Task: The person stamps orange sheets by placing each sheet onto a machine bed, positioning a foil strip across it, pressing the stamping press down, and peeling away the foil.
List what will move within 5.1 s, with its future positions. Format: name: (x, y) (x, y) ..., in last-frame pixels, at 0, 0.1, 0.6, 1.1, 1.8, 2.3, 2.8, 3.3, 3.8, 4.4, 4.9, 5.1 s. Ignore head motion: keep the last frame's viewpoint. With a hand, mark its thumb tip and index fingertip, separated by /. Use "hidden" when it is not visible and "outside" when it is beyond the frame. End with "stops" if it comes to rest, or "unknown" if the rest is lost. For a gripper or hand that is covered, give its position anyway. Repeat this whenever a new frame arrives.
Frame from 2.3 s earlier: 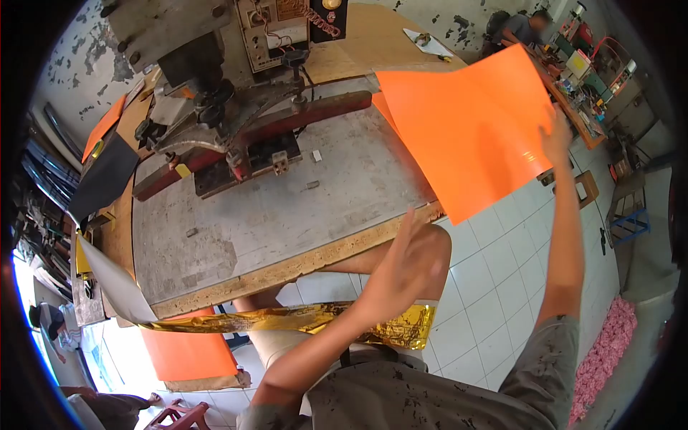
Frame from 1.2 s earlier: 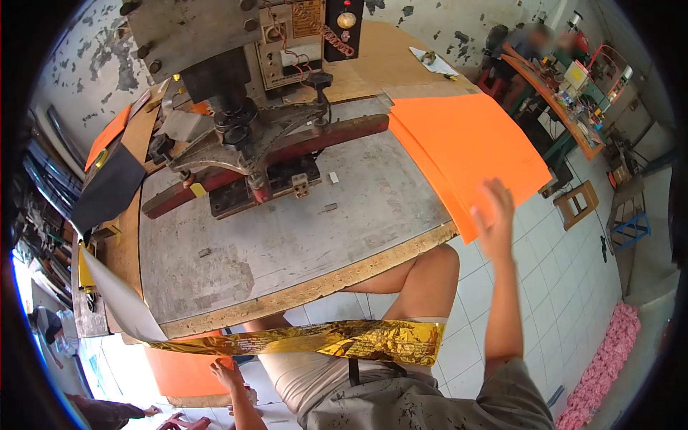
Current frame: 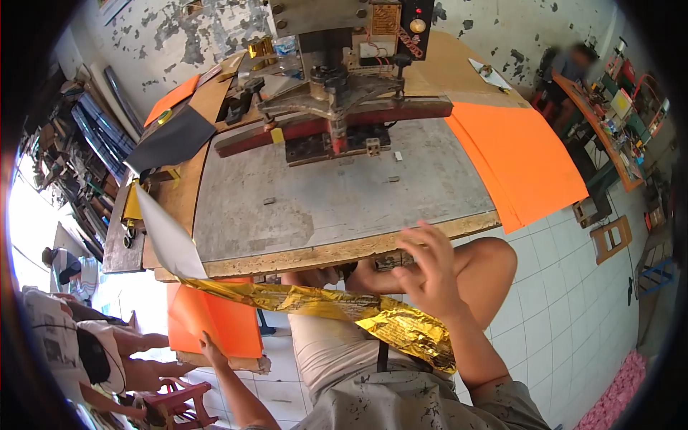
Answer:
orange sheet: (215, 320) (214, 322) (196, 380) (314, 294) (315, 200) (281, 167) (277, 174) (273, 166) stops
left hand: (201, 331)/(202, 327) (188, 341)/(184, 338) (267, 386)/(224, 378) (194, 317)/(190, 299) (207, 178)/(211, 167) (206, 140)/(206, 137) (205, 142)/(205, 139) (241, 208)/(233, 189) (257, 212)/(248, 195) (260, 218)/(253, 196) stops
right hand: (396, 270)/(401, 243) (345, 304)/(341, 274) (206, 371)/(207, 367) (456, 232)/(450, 207) (410, 148)/(402, 133) (388, 119)/(384, 110) (385, 119)/(379, 107) (403, 179)/(399, 152) (399, 188)/(398, 160) stops

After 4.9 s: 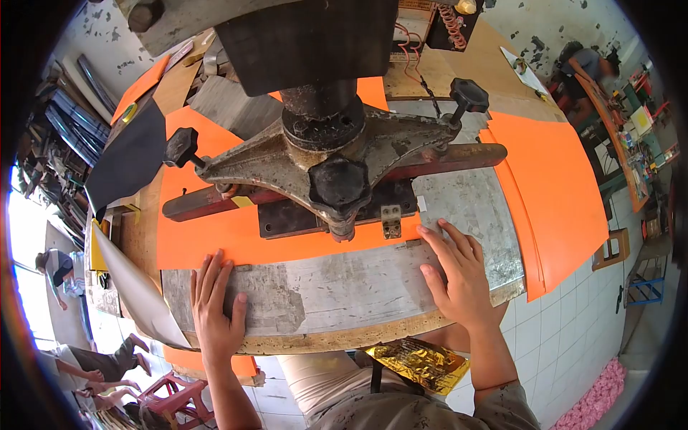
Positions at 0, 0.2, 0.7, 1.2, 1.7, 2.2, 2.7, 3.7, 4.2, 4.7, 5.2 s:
orange sheet: (245, 218) (244, 219) (244, 218) (244, 216) (246, 218) (246, 218) (246, 221) (232, 211) (244, 209) stops
gold foil strip: (411, 363) (411, 363) (411, 363) (411, 363) (411, 363) (411, 363) (411, 363) (411, 363) (411, 363) (293, 390) (311, 289)
left hand: (239, 296)/(226, 264) (241, 296)/(229, 265) (242, 298)/(229, 267) (242, 297)/(229, 265) (242, 298)/(230, 265) (243, 297)/(228, 263) (246, 297)/(229, 261) (263, 305)/(250, 268) (200, 389)/(180, 374) (228, 391)/(217, 368) (169, 343)/(161, 330)
right hand: (426, 267)/(428, 229) (425, 268)/(426, 229) (424, 270)/(424, 234) (424, 270)/(427, 232) (423, 270)/(426, 234) (424, 270)/(425, 232) (424, 270)/(424, 232) (419, 278)/(421, 244) (396, 377)/(397, 370) (422, 422)/(432, 410) (516, 341)/(519, 343)

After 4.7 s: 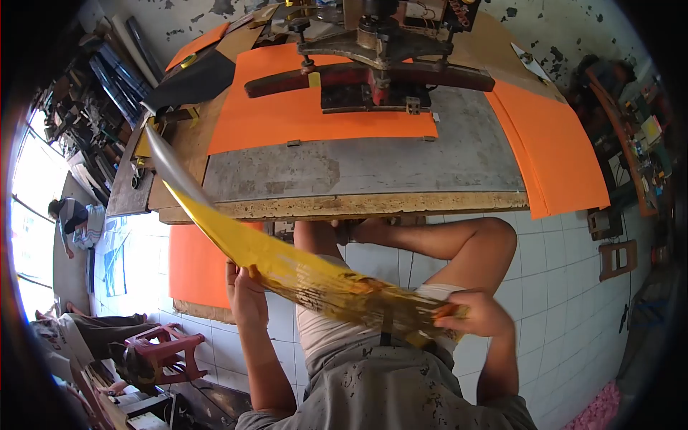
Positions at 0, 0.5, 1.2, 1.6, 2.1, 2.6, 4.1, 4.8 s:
gold foil strip: (306, 279) (338, 200) (349, 144) (350, 129) (311, 124) (311, 125) (316, 107) (316, 107)
left hand: (240, 265)/(236, 244) (205, 189)/(201, 180) (224, 138)/(222, 121) (242, 112)/(240, 101) (240, 112)/(242, 103) (243, 109)/(251, 96) (277, 219)/(259, 189) (289, 226)/(267, 201)
right hand: (439, 325)/(448, 314) (526, 240)/(529, 247) (539, 144)/(546, 150) (531, 109)/(535, 112) (531, 106)/(536, 112) (532, 106)/(537, 112) (483, 154)/(488, 146) (452, 144)/(457, 127)

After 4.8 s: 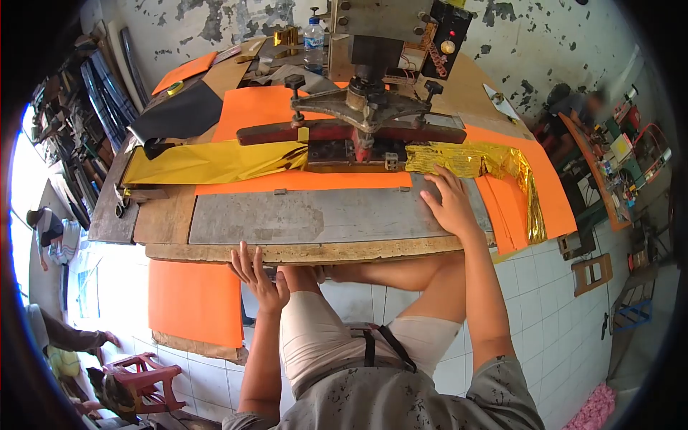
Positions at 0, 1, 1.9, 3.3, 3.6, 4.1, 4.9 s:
gold foil strip: (301, 157) (323, 172) (326, 219) (308, 227) (306, 228) (312, 261) (273, 322)
left hand: (278, 270)/(256, 246) (321, 285)/(306, 259) (417, 288)/(425, 273) (432, 290)/(441, 279) (431, 289)/(443, 280) (384, 341)/(389, 307) (239, 330)/(245, 319)
right hand: (425, 194)/(430, 178) (441, 190)/(441, 175) (443, 312)/(450, 291) (465, 250)/(462, 242) (466, 248)/(464, 242) (446, 302)/(448, 296) (413, 346)/(414, 342)

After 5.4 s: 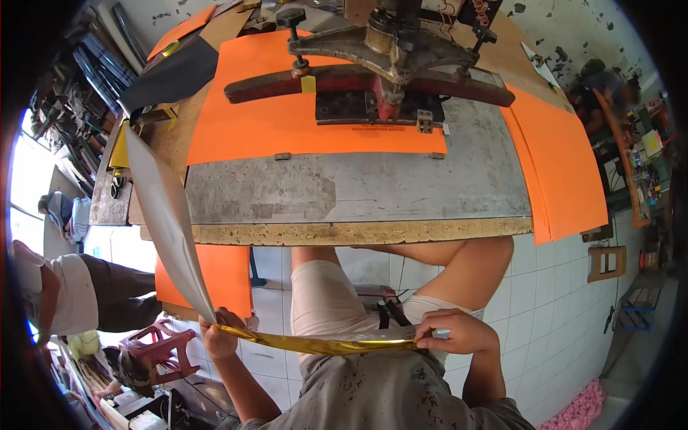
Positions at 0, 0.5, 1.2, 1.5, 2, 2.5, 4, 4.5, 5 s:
orange sheet: (301, 110) (301, 110) (301, 110) (301, 110) (290, 106) (294, 98) (319, 214) (329, 208) (333, 208)
gold foil strip: (253, 336) (248, 343) (158, 189) stops
left hand: (210, 329)/(218, 322) (158, 319)/(175, 323) (142, 303)/(145, 289) (172, 278)/(180, 269) (196, 156)/(180, 147) (200, 138)/(190, 129) (186, 271)/(168, 253) (375, 317)/(378, 311) (348, 284)/(375, 271)
right hand: (420, 347)/(420, 341) (459, 270)/(461, 260) (486, 255)/(500, 243) (498, 255)/(508, 243) (452, 146)/(458, 134) (435, 130)/(445, 118) (457, 255)/(460, 250) (455, 265)/(454, 250) (411, 291)/(429, 249)

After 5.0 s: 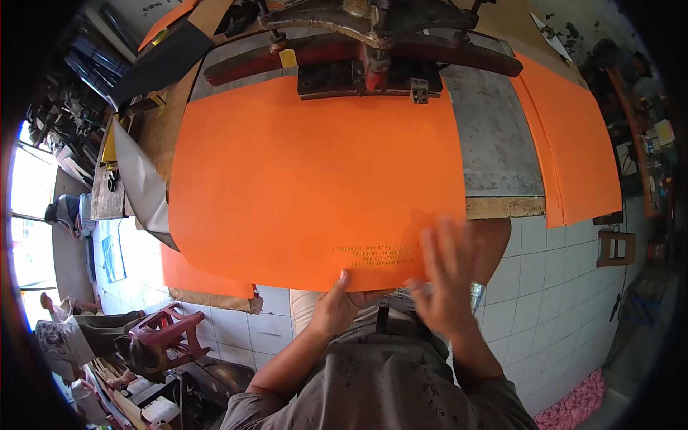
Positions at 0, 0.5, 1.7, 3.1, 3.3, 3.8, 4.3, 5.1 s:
left hand: (340, 269)/(370, 254) (328, 269)/(366, 253) (339, 286)/(344, 268) (336, 276)/(355, 262) (336, 276)/(354, 264) (335, 281)/(348, 263) (335, 283)/(345, 265) (188, 274)/(205, 269)
right hand: (407, 278)/(428, 232) (464, 268)/(481, 237) (454, 255)/(454, 240) (462, 257)/(466, 238) (461, 257)/(466, 237) (460, 256)/(463, 237) (458, 256)/(462, 237) (463, 256)/(464, 235)

